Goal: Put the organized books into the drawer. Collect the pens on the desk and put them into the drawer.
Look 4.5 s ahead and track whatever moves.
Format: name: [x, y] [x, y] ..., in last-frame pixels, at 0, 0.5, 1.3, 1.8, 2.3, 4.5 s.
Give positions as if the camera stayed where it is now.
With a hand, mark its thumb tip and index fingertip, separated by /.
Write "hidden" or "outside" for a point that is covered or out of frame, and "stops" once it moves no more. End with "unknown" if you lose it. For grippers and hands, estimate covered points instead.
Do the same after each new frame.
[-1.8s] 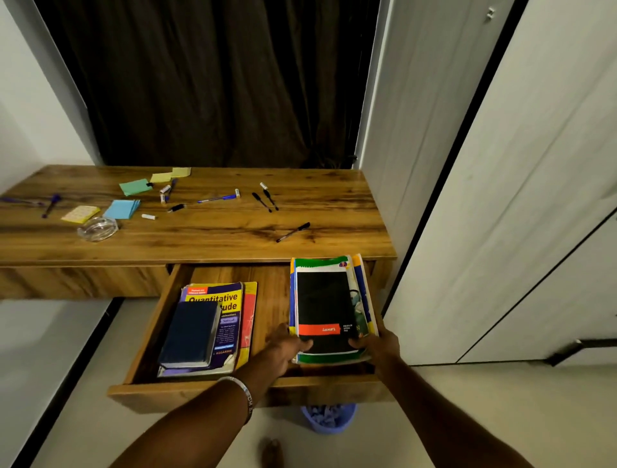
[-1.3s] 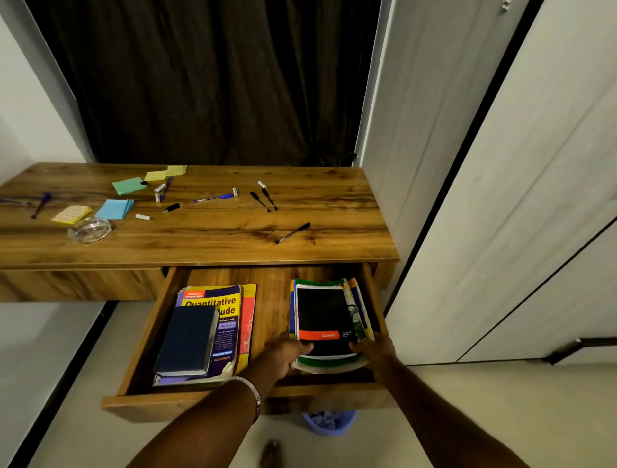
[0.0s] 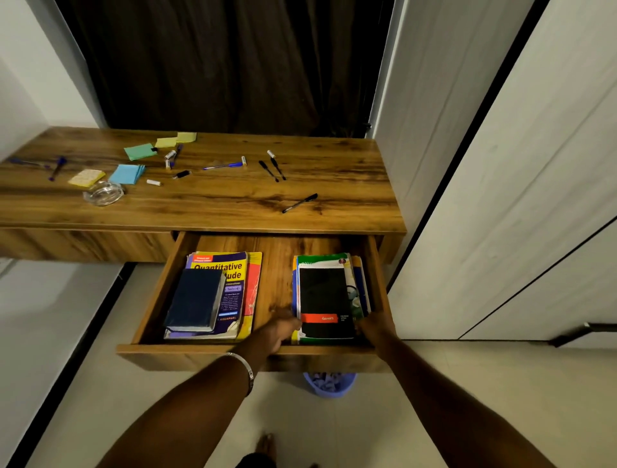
stack of books with black notebook on top: [328, 298] [317, 306] [286, 309] [286, 309] [286, 309] hidden
wooden drawer: [270, 304] [270, 304] [259, 313] [260, 299] [269, 266] [266, 231]
left hand: [299, 324]/[300, 320] [275, 316]/[279, 324] [198, 322]/[228, 337] [198, 296]/[222, 308] [213, 250]/[241, 263] [248, 188]/[251, 190]
right hand: [357, 320]/[359, 316] [332, 328]/[328, 331] [281, 367]/[282, 365] [280, 335]/[279, 334] [285, 285]/[284, 283] [287, 199]/[301, 208]

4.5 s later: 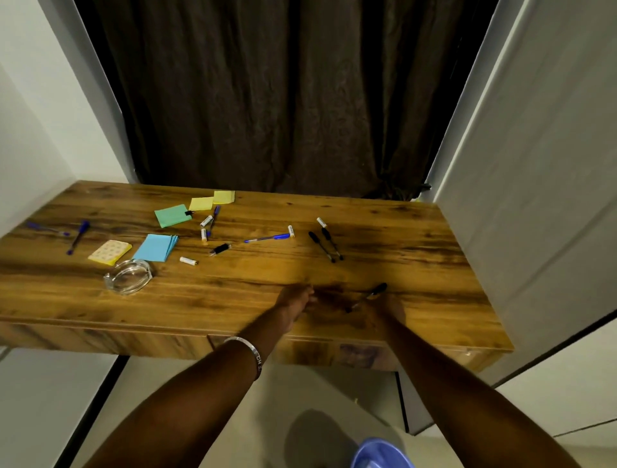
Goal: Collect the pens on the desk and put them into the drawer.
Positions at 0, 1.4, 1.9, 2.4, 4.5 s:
black pen: [367, 296] [273, 244] [283, 242] [288, 238] [221, 230]
black pen: [321, 246] [321, 246] [309, 248] [296, 249] [235, 240]
black pen: [332, 243] [332, 243] [332, 243] [329, 238] [235, 238]
left hand: [311, 288]/[316, 292] [278, 242]/[284, 243] [287, 238]/[292, 241] [293, 235]/[298, 237] [232, 229]/[234, 230]
right hand: [356, 298]/[369, 304] [310, 236]/[310, 235] unknown

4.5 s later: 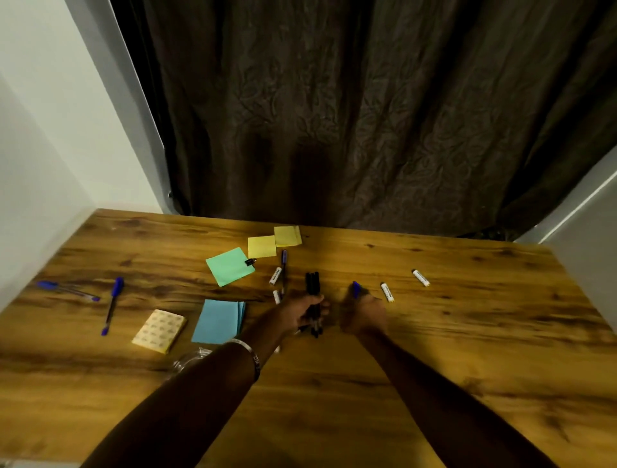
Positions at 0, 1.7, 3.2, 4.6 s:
black pen: [310, 303] [231, 303] [52, 343] [7, 330]
black pen: [314, 303] [235, 301] [57, 341] hidden
black pen: [318, 303] [236, 300] [40, 344] hidden
blue pen: [356, 297] [240, 295] [51, 339] hidden
blue pen: [283, 270] [277, 260] [98, 328] hidden
blue pen: [112, 306] [112, 306] [108, 304] [35, 319]
bunch of blue and black pens: [313, 303] [236, 301] [58, 341] [14, 326]
left hand: [322, 298]/[324, 301] [241, 297]/[246, 289] [70, 338]/[71, 340] [36, 317]/[32, 320]
right hand: [346, 306]/[350, 305] [273, 283]/[276, 279] [96, 326]/[103, 324] [73, 303]/[80, 296]

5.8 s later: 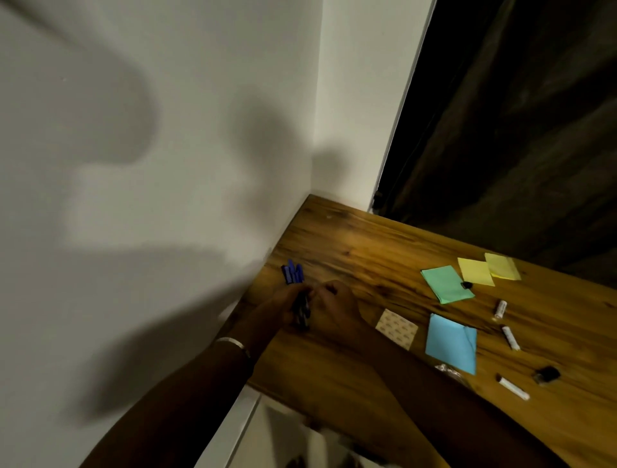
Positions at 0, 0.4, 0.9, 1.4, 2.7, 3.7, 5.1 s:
wooden drawer: hidden hidden [355, 449] [355, 449] [372, 452] outside outside
bunch of blue and black pens: [299, 293] [321, 310] [339, 370] [342, 431] [313, 454] outside outside
left hand: [309, 287]/[311, 294] [336, 306]/[337, 312] [360, 357]/[364, 370] [367, 419]/[374, 430] [324, 432]/[325, 428] outside outside
right hand: [315, 283]/[315, 294] [331, 291]/[323, 298] [358, 348]/[352, 368] [374, 412]/[362, 430] outside/[390, 446] outside outside

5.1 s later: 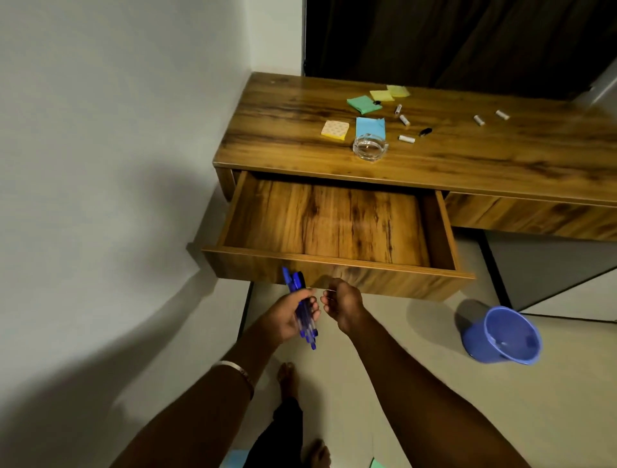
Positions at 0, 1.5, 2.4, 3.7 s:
bunch of blue and black pens: [302, 308] [288, 226] [279, 222] [276, 222]
left hand: [316, 292]/[315, 298] [291, 223]/[294, 226] [287, 216]/[283, 220] [287, 220]/[286, 220]
right hand: [329, 283]/[325, 288] [291, 227]/[296, 230] [305, 236]/[309, 241] [310, 245]/[324, 243]

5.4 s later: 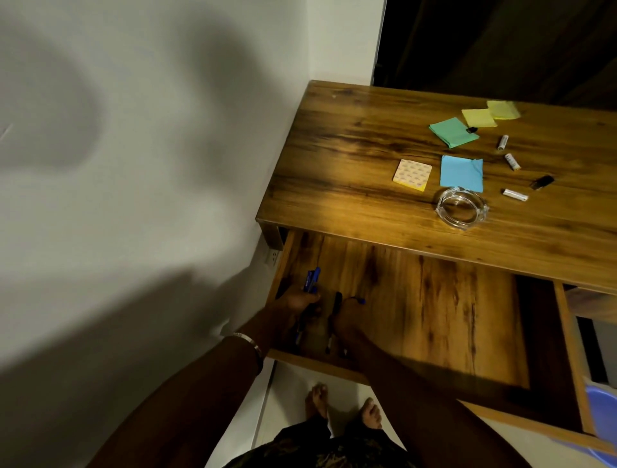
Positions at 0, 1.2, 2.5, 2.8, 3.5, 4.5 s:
bunch of blue and black pens: [307, 301] [302, 292] [305, 291] [306, 289] [368, 294] [311, 279]
left hand: [318, 298]/[321, 297] [317, 294]/[312, 294] [314, 294]/[313, 296] [313, 290]/[316, 297] [366, 301]/[367, 303] [321, 274]/[317, 272]
right hand: [339, 308]/[347, 304] [320, 295]/[324, 304] unknown

